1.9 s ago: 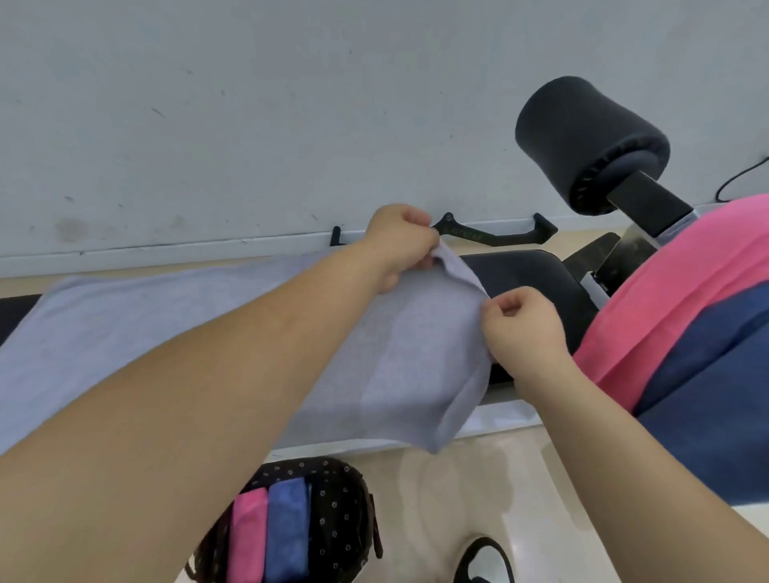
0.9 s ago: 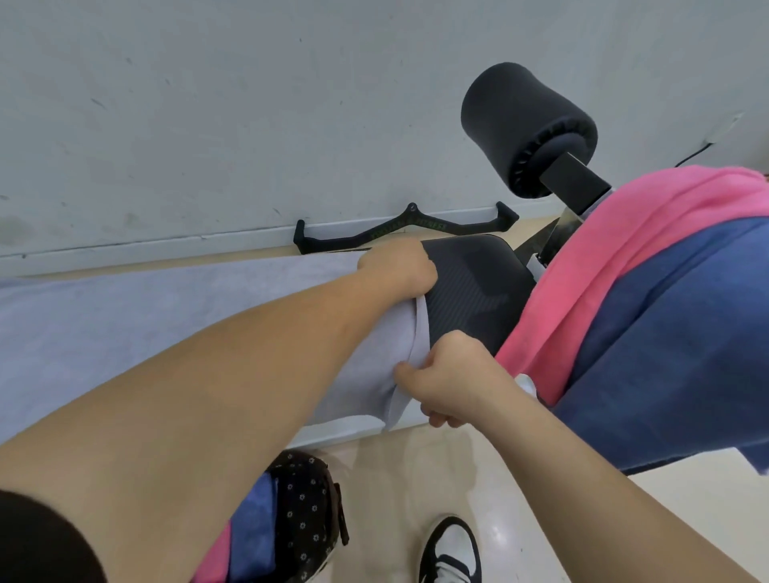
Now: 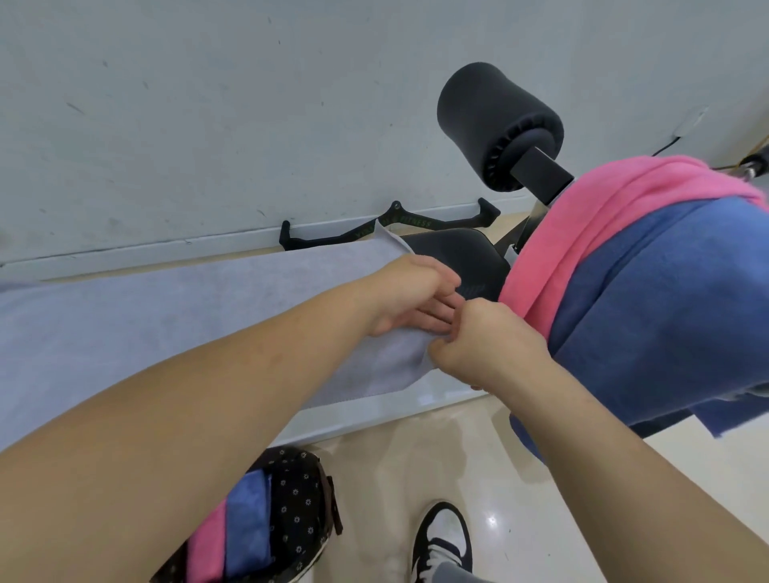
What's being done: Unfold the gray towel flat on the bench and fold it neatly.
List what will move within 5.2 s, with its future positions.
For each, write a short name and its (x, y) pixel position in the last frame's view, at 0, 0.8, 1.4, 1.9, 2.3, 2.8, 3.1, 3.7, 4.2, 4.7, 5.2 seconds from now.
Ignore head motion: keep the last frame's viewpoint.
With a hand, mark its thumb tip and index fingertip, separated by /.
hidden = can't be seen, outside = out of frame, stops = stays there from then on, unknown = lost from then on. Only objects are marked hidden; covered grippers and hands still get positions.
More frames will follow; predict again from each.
gray towel: (204, 307) (352, 344) (171, 347) (199, 342) (88, 361) outside (31, 404) outside (142, 361) (204, 321) (241, 331)
left hand: (444, 293)/(460, 288) (414, 255)/(422, 240) (86, 304)/(99, 291) outside outside outside outside outside (61, 341)/(33, 343) (295, 354)/(292, 354) (351, 333)/(350, 342)
right hand: (442, 336)/(455, 338) (429, 317)/(433, 313) (186, 345)/(197, 328) (46, 400)/(74, 347) outside outside outside outside (111, 246)/(97, 241) (307, 237)/(313, 246) (320, 226)/(324, 242)

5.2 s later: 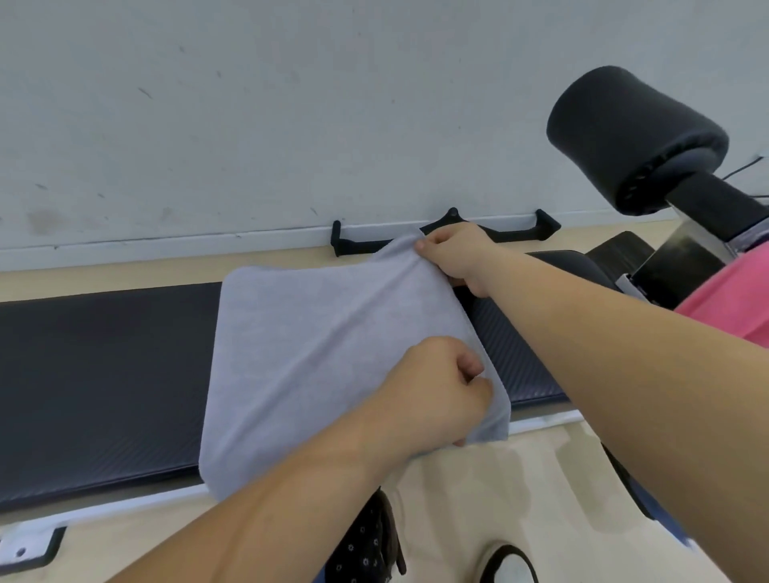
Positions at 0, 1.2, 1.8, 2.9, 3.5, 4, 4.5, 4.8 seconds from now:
gray towel: (336, 355) (380, 478) outside (286, 439) (287, 449) (272, 507) (306, 417) (302, 381)
left hand: (477, 375)/(471, 383) (353, 405)/(398, 268) outside (169, 397)/(153, 383) (165, 376)/(133, 387) (78, 417)/(84, 437) (129, 326)/(155, 338) (174, 278)/(190, 284)
right hand: (418, 240)/(419, 257) (347, 408)/(334, 384) (317, 532)/(316, 526) (391, 355)/(405, 358) (420, 357)/(425, 359) (441, 361)/(450, 375) (421, 296)/(414, 299) (403, 268)/(387, 267)

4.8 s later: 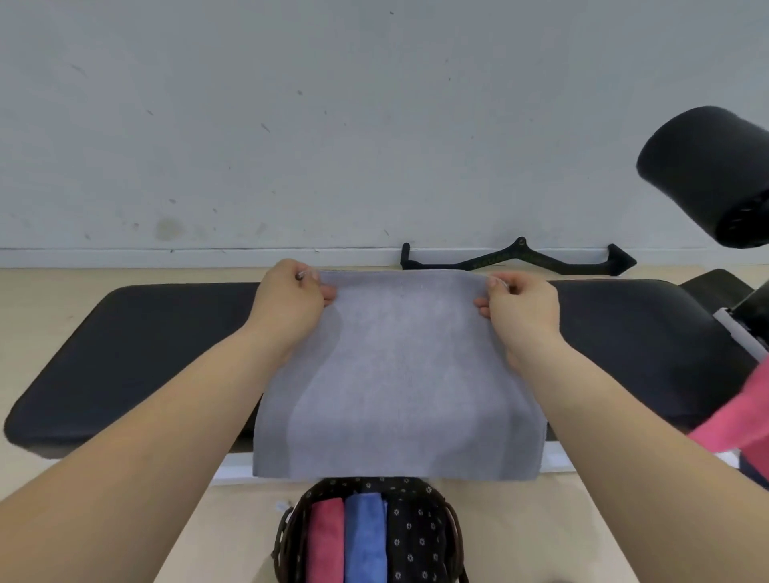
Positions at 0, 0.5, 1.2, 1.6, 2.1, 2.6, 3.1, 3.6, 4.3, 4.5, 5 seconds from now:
gray towel: (402, 373) (391, 369) (393, 361) (391, 358) (400, 369) (393, 394) (390, 348) (391, 357) (345, 347) (365, 372) (429, 394)
left hand: (307, 273)/(318, 279) (330, 324)/(331, 328) (327, 445)/(336, 416) (274, 419)/(315, 410) (267, 423)/(300, 424) (241, 392)/(258, 406) (262, 308)/(286, 305) (310, 324)/(288, 315) (278, 295)/(278, 305) (326, 291)/(321, 289) (452, 337)/(464, 347)
right hand: (499, 281)/(483, 279) (431, 322)/(419, 315) (394, 477)/(398, 375) (463, 460)/(433, 408) (521, 465)/(472, 409) (568, 408)/(577, 422) (501, 300)/(502, 325) (490, 307)/(492, 296) (340, 407)/(341, 345) (407, 339)/(402, 336) (475, 324)/(472, 359)

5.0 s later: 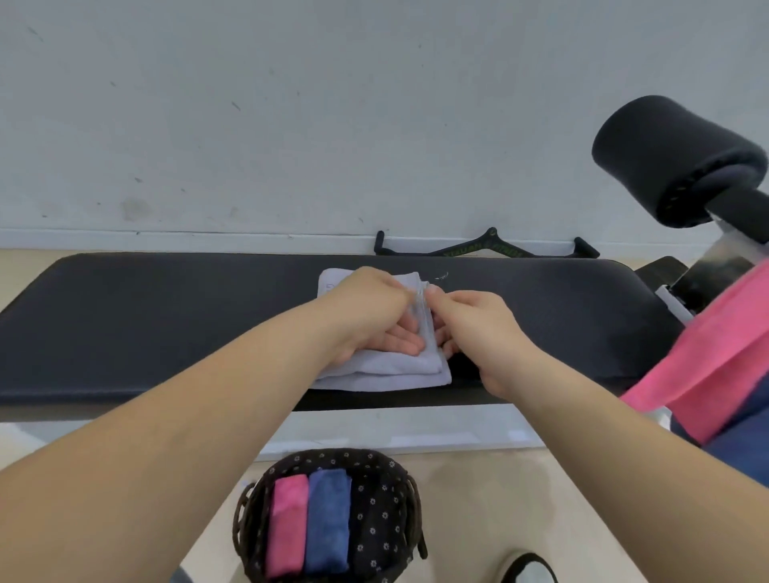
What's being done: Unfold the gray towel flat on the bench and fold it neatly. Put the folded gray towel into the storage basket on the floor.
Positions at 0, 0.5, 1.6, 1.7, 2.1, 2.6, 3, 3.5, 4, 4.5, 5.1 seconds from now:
gray towel: (384, 358) (379, 332) (357, 347) (371, 351) (388, 371) (332, 442) (360, 579) (330, 523) (368, 507) (375, 511) (370, 517)
left hand: (406, 301)/(417, 311) (351, 312)/(321, 333) (384, 297)/(360, 287) (393, 298)/(374, 284) (403, 318)/(406, 323) (371, 416)/(367, 398) (385, 561)/(382, 519) (344, 500)/(339, 494) (368, 540)/(363, 502) (367, 553)/(384, 496) (360, 520)/(371, 500)
right hand: (429, 289)/(426, 324) (427, 313)/(431, 317) (336, 379)/(362, 323) (359, 365)/(378, 340) (422, 306)/(413, 328) (363, 377)/(364, 403) (369, 557)/(377, 549) (344, 539)/(333, 532) (385, 514)/(378, 493) (391, 479)/(369, 498) (381, 495)/(375, 489)

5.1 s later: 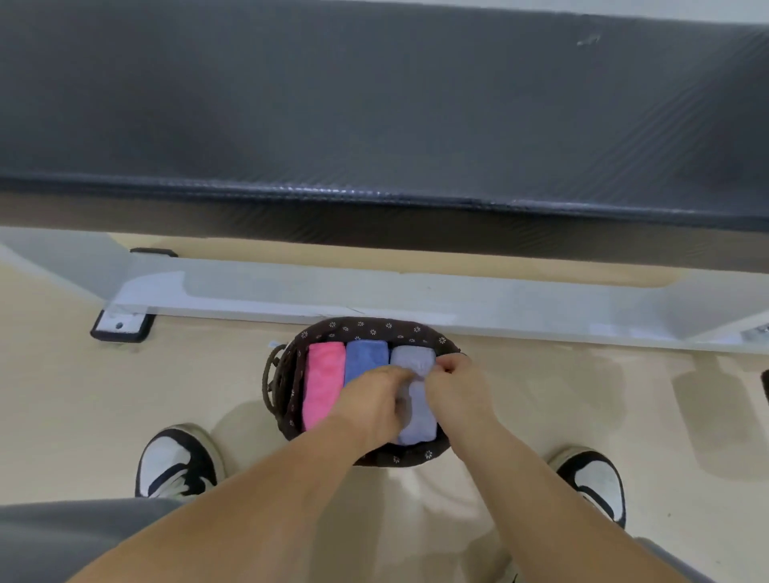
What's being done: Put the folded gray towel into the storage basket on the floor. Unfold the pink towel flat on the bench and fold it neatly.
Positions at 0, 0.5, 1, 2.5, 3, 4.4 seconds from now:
pink towel: outside outside outside hidden (414, 195) (385, 243)
left hand: (402, 396)/(415, 377) (471, 336)/(489, 356) unknown
right hand: (431, 374)/(423, 367) (472, 305)/(479, 319) unknown

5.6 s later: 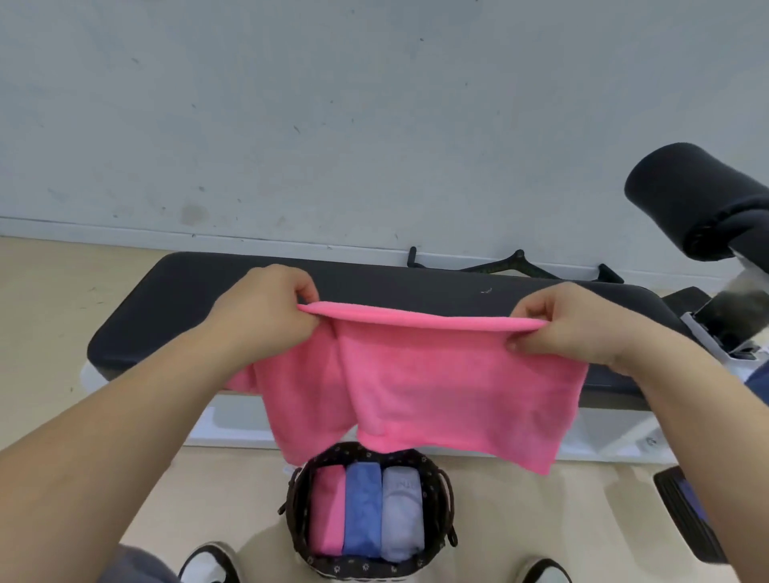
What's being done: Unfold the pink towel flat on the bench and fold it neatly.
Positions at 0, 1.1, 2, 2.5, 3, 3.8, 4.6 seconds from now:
pink towel: (415, 379) (412, 346) (385, 339) (436, 321) (424, 337) (441, 310) (449, 343)
left hand: (307, 313)/(319, 316) (343, 257)/(334, 259) (264, 234)/(255, 207) (294, 299)/(285, 281) (239, 317)/(218, 327) (318, 278)/(334, 263) (408, 256)/(423, 256)
right hand: (519, 348)/(516, 347) (514, 283)/(521, 256) (419, 254)/(421, 241) (331, 308)/(349, 281) (288, 339)/(306, 295) (326, 254)/(309, 279) (471, 313)/(464, 331)

